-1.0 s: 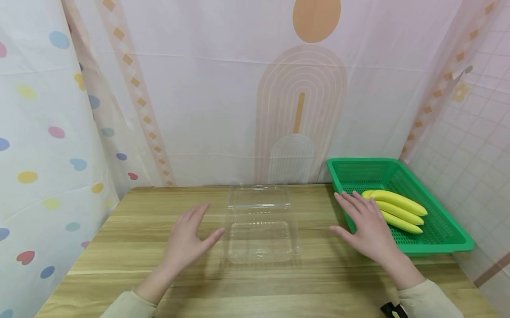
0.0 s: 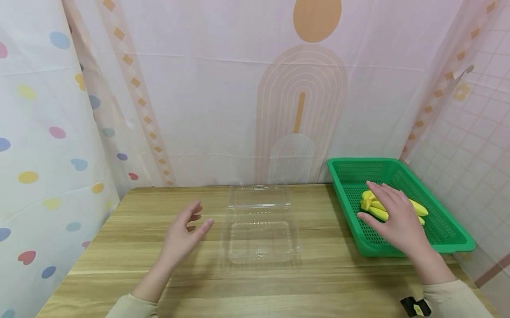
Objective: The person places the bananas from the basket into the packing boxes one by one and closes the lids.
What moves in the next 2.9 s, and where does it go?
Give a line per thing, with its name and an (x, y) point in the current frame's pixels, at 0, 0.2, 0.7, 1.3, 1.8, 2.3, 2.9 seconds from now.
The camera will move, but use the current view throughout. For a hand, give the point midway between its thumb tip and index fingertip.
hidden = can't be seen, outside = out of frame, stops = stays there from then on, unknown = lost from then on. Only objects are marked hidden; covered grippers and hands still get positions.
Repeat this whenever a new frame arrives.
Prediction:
left hand: (196, 210) (197, 212) (200, 214) (205, 219) (209, 223) (211, 226) (212, 227)
right hand: (348, 199) (354, 197) (367, 192) (380, 186) (385, 179) (382, 175) (375, 171)

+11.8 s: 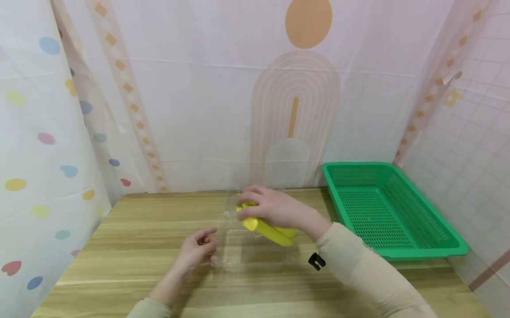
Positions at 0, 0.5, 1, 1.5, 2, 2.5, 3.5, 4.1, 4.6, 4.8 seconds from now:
bunch of yellow bananas: (269, 225) (262, 236) (260, 241) (258, 246) (255, 245) (255, 243) stops
left hand: (206, 235) (206, 235) (206, 235) (207, 235) (207, 236) (207, 236) (208, 236) (203, 232) (201, 224) (201, 221)
right hand: (234, 215) (228, 225) (226, 234) (221, 243) (222, 245) (226, 241) (243, 227) (257, 220) (268, 215) (272, 211)

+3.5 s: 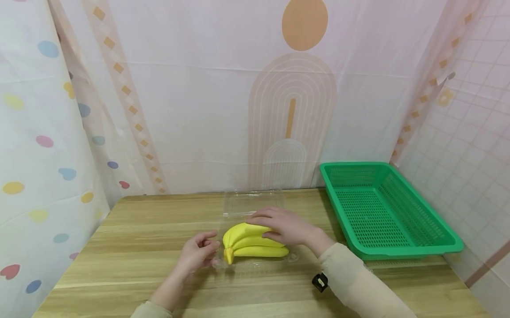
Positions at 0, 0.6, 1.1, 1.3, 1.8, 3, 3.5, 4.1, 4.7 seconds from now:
left hand: (207, 237) (202, 233) (200, 225) (201, 222) (202, 215) (207, 203) (209, 205) stops
right hand: (242, 227) (256, 220) (267, 215) (271, 211) (279, 203) (280, 201) (277, 200) stops

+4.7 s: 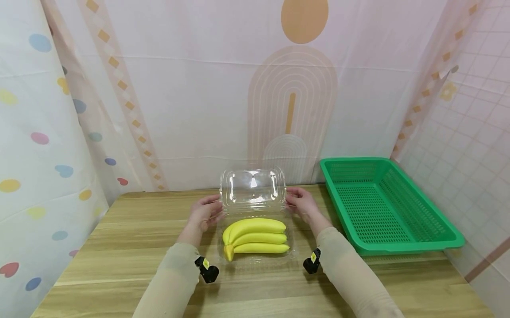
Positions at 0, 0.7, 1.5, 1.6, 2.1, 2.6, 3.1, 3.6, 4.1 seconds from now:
left hand: (210, 200) (210, 199) (210, 201) (209, 201) (210, 204) (208, 207) (206, 210) stops
right hand: (275, 193) (275, 192) (276, 194) (276, 195) (276, 197) (277, 199) (278, 202) (279, 205) (280, 208)

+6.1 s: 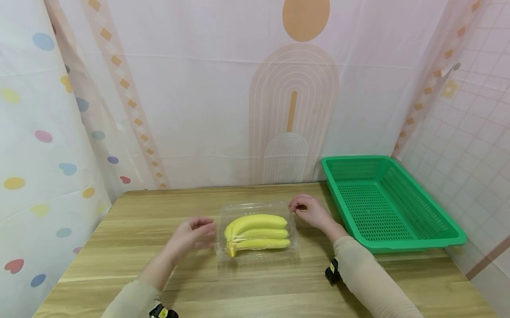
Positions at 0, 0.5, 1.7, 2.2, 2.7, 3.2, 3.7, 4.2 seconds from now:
left hand: (203, 222) (206, 236) (210, 243) stops
right hand: (282, 210) (282, 209) (282, 211) (287, 211) (285, 222) (284, 229) (282, 235) (282, 237)

